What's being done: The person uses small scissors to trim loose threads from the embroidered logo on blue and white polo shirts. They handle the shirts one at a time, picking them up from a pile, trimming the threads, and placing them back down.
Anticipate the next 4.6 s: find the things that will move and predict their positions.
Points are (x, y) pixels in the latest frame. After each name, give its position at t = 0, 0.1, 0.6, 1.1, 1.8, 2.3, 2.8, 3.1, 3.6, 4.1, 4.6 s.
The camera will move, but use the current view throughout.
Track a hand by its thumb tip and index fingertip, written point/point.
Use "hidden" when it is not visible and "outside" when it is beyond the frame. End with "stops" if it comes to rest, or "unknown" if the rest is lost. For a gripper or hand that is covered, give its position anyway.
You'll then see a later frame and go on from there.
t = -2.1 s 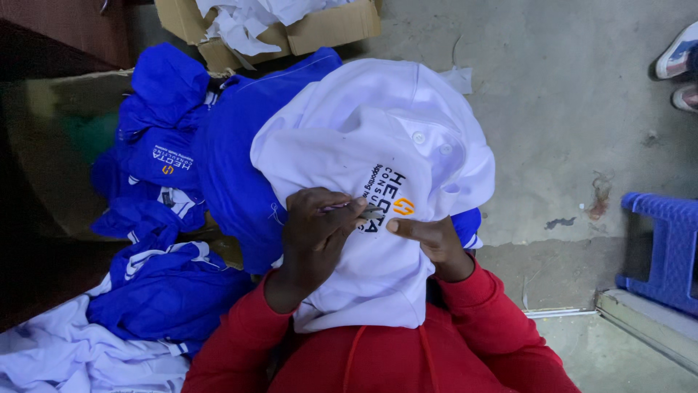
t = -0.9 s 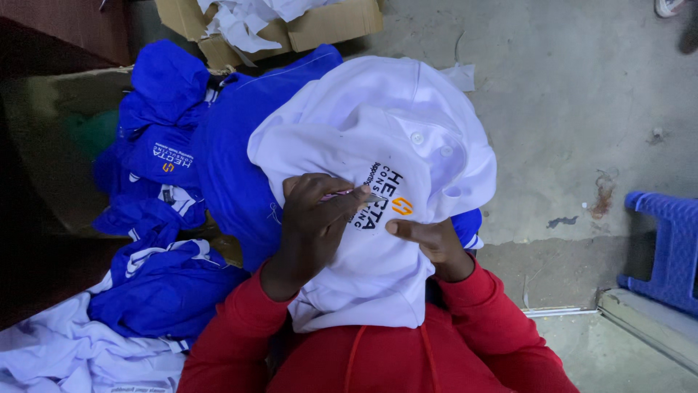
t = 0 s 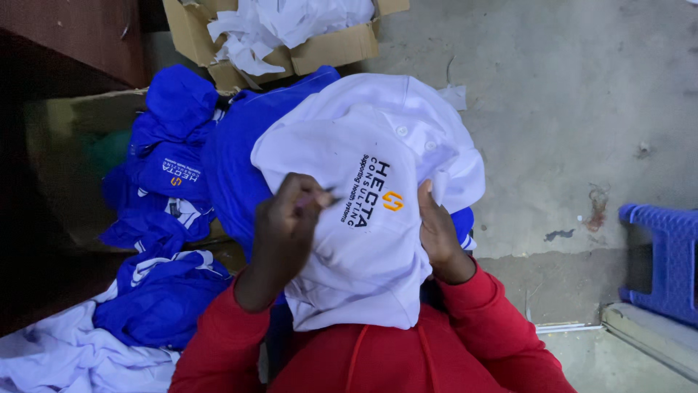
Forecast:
small thread scissors: (325, 194) (373, 264) (344, 209) (321, 169) (360, 251) (194, 154) (106, 177) (23, 198) (345, 276) (289, 291) (283, 290)
white polo shirt: (369, 188) (367, 191) (357, 191) (365, 189) (355, 170) (454, 171) stops
blue polo shirt: (170, 180) (170, 180) (170, 180) (170, 180) (170, 180) (170, 180) (171, 201) (134, 200) (310, 164) (315, 180) (321, 181)
left hand: (334, 217)/(333, 211) (389, 309)/(379, 270) (335, 197)/(347, 166) (314, 179)/(326, 144) (353, 216)/(375, 185) (198, 160)/(199, 153) (184, 197)/(188, 200) (61, 190)/(48, 194) (355, 268)/(380, 234) (293, 272)/(294, 273) (309, 272)/(312, 243)
right hand: (429, 182)/(398, 179) (423, 177)/(399, 176) (414, 174)/(407, 172) (430, 176)/(433, 176) (349, 221)/(372, 155) (345, 226)/(377, 147) (343, 226)/(377, 155) (362, 206)/(357, 197) (371, 242)/(362, 233) (384, 223)/(369, 195) (349, 231)/(349, 214)

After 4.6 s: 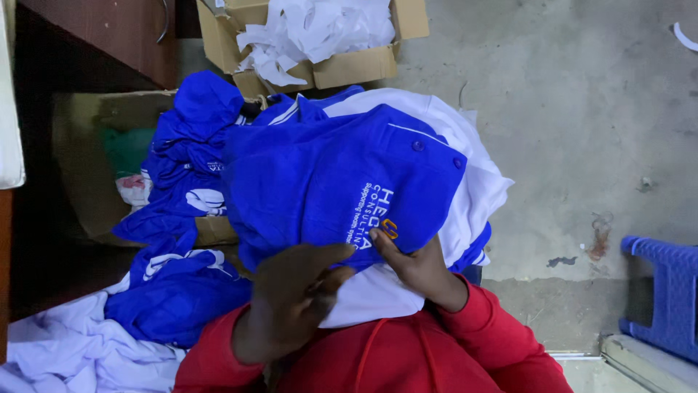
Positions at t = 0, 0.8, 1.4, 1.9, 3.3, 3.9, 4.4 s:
small thread scissors: (320, 286) (351, 230) stops
left hand: (345, 271)/(348, 244) (357, 248)/(362, 224) (361, 246)/(365, 227) (359, 239)/(364, 226) (361, 245)/(368, 231) (357, 245)/(364, 227) (353, 244)/(361, 224)
right hand: (375, 237)/(375, 221) (386, 221)/(391, 199) (389, 223)/(391, 202) (388, 223)/(391, 201) (393, 220)/(393, 202) (391, 223)/(391, 204) (398, 228)/(394, 210)

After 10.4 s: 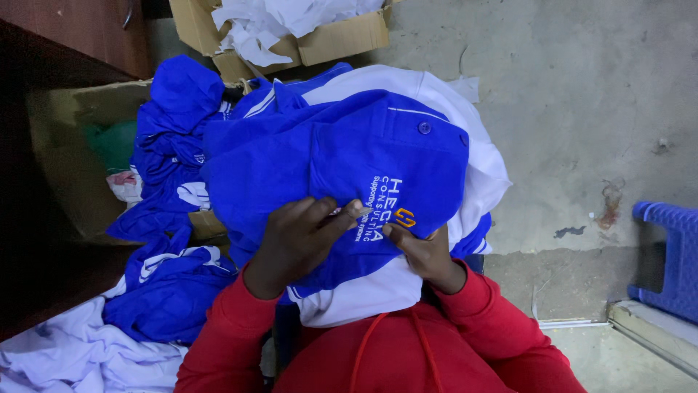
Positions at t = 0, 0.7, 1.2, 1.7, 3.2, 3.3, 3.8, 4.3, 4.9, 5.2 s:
small thread scissors: (348, 213) (346, 211) (353, 220) (356, 218) (356, 211) (357, 212) (355, 210) (358, 210) stops
left hand: (353, 227)/(359, 217) (351, 222)/(358, 212) (361, 238)/(365, 220) (361, 235)/(367, 218) (360, 230)/(369, 215) (358, 226)/(367, 214) (357, 226)/(365, 211) (362, 229)/(365, 209) (364, 228)/(367, 209) (365, 221)/(371, 208)

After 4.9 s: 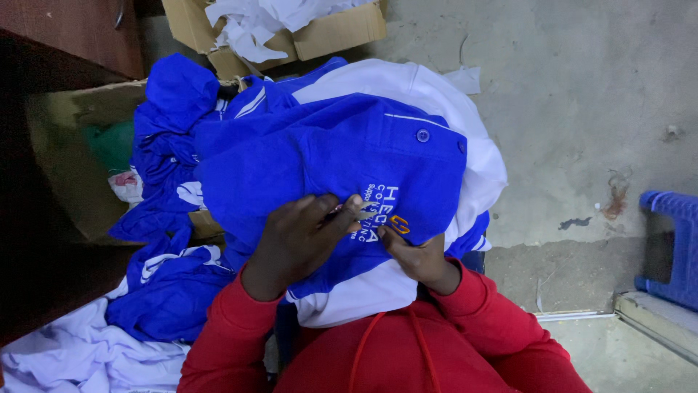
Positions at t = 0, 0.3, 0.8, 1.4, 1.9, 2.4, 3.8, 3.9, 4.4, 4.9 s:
small thread scissors: (350, 211) (352, 207) (353, 203) (358, 203) (357, 200) (360, 199) (357, 204) (357, 204) (359, 208) (360, 209)
left hand: (357, 228)/(359, 209) (357, 222)/(363, 208) (353, 218)/(363, 207) (362, 222)/(364, 199) (358, 214)/(367, 202) (356, 216)/(366, 202) (358, 220)/(361, 201) (358, 220)/(364, 203) (370, 228)/(361, 203) (377, 223)/(368, 203)
right hand: (382, 233)/(384, 211) (380, 231)/(382, 212) (379, 231)/(381, 214) (381, 232)/(383, 212) (379, 234)/(380, 220) (382, 228)/(381, 221) (382, 239)/(386, 226) (383, 230)/(385, 217) (384, 234)/(385, 215) (384, 235)/(382, 228)

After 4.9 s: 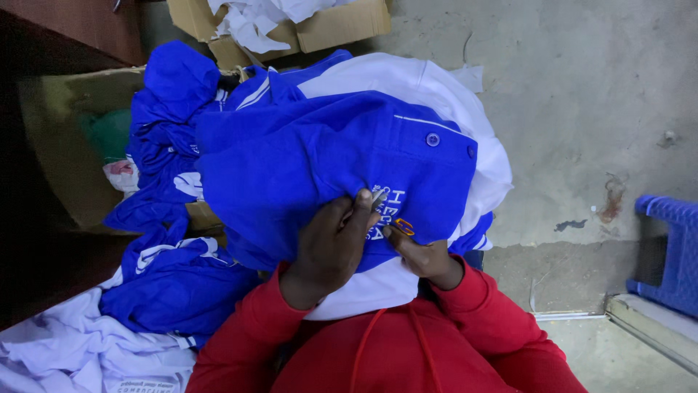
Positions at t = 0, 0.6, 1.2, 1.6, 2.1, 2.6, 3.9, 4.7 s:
left hand: (383, 220)/(374, 199) (372, 218)/(365, 197) (366, 213)/(360, 193) (373, 216)/(368, 194) (374, 221)/(373, 197) (370, 209)/(373, 198) (367, 225)/(369, 208) (369, 227)/(373, 211)
right hand: (387, 232)/(385, 225) (385, 232)/(385, 215) (384, 230)/(386, 205) (386, 229)/(391, 204) (425, 204)/(418, 181) (426, 204)/(417, 185) (431, 191)/(424, 179) (429, 191)/(422, 179)

